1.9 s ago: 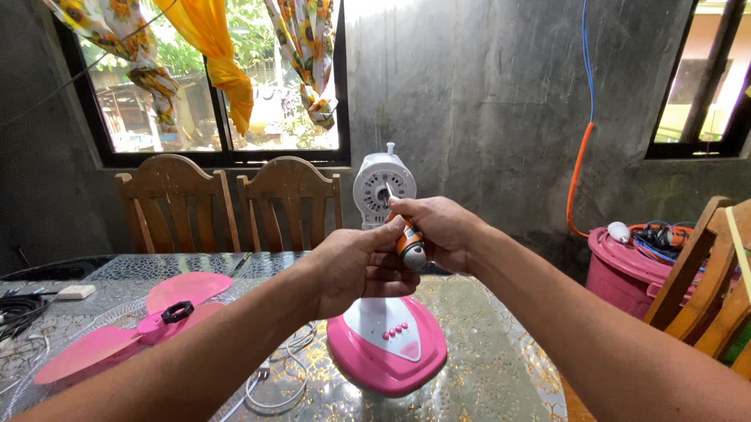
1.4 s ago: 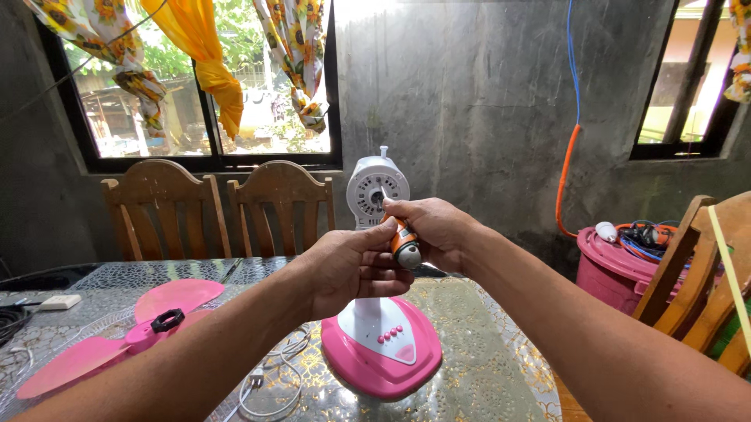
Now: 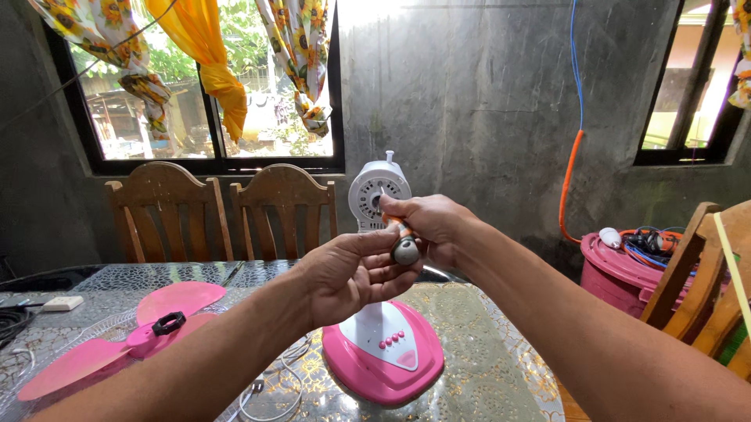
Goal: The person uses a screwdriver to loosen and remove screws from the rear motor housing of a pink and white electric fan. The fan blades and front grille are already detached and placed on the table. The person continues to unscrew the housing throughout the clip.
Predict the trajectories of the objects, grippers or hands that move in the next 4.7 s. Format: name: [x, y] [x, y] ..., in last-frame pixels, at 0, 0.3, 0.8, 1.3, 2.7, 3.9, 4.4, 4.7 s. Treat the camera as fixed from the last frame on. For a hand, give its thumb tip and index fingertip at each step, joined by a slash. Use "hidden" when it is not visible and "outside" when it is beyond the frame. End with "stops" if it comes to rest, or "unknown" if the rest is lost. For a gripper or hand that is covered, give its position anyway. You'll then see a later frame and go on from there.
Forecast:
orange and black screwdriver: [399, 233] [388, 231] [377, 231] [380, 234] [374, 244] [381, 228] [384, 226] [384, 234]
left hand: [394, 230]/[403, 246] [385, 215]/[396, 250] [385, 213]/[383, 247] [373, 220]/[395, 246] [369, 217]/[388, 258] [372, 206]/[391, 236] [386, 209]/[390, 237] [400, 215]/[396, 246]
right hand: [382, 193]/[380, 217] [392, 198]/[382, 214] [384, 187]/[377, 218] [378, 209]/[375, 226] [375, 220]/[374, 234] [378, 198]/[387, 221] [382, 190]/[377, 224] [376, 197]/[377, 231]

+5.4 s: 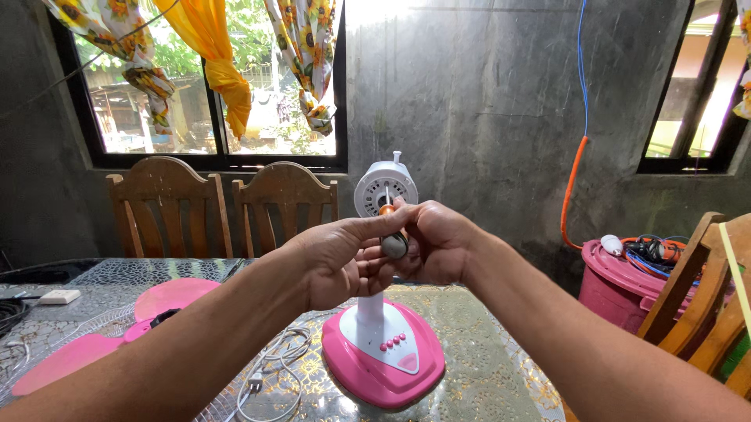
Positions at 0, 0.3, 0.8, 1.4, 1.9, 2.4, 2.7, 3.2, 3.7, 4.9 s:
orange and black screwdriver: [391, 225] [392, 227] [392, 234] [394, 241] [417, 255] [416, 253] [417, 254] [417, 253] [415, 251] [427, 253]
left hand: [402, 211]/[400, 237] [409, 211]/[400, 243] [396, 220]/[405, 238] [408, 227]/[401, 255] [432, 246]/[428, 273] [432, 244]/[427, 273] [434, 244]/[429, 273] [433, 243]/[426, 271] [430, 240]/[427, 268] [436, 248]/[436, 268]
right hand: [388, 209]/[386, 220] [396, 185]/[393, 220] [381, 197]/[386, 227] [387, 204]/[382, 229] [413, 223]/[405, 253] [411, 220]/[403, 247] [411, 220]/[403, 248] [412, 219]/[402, 246] [407, 216]/[405, 244] [420, 217]/[409, 246]

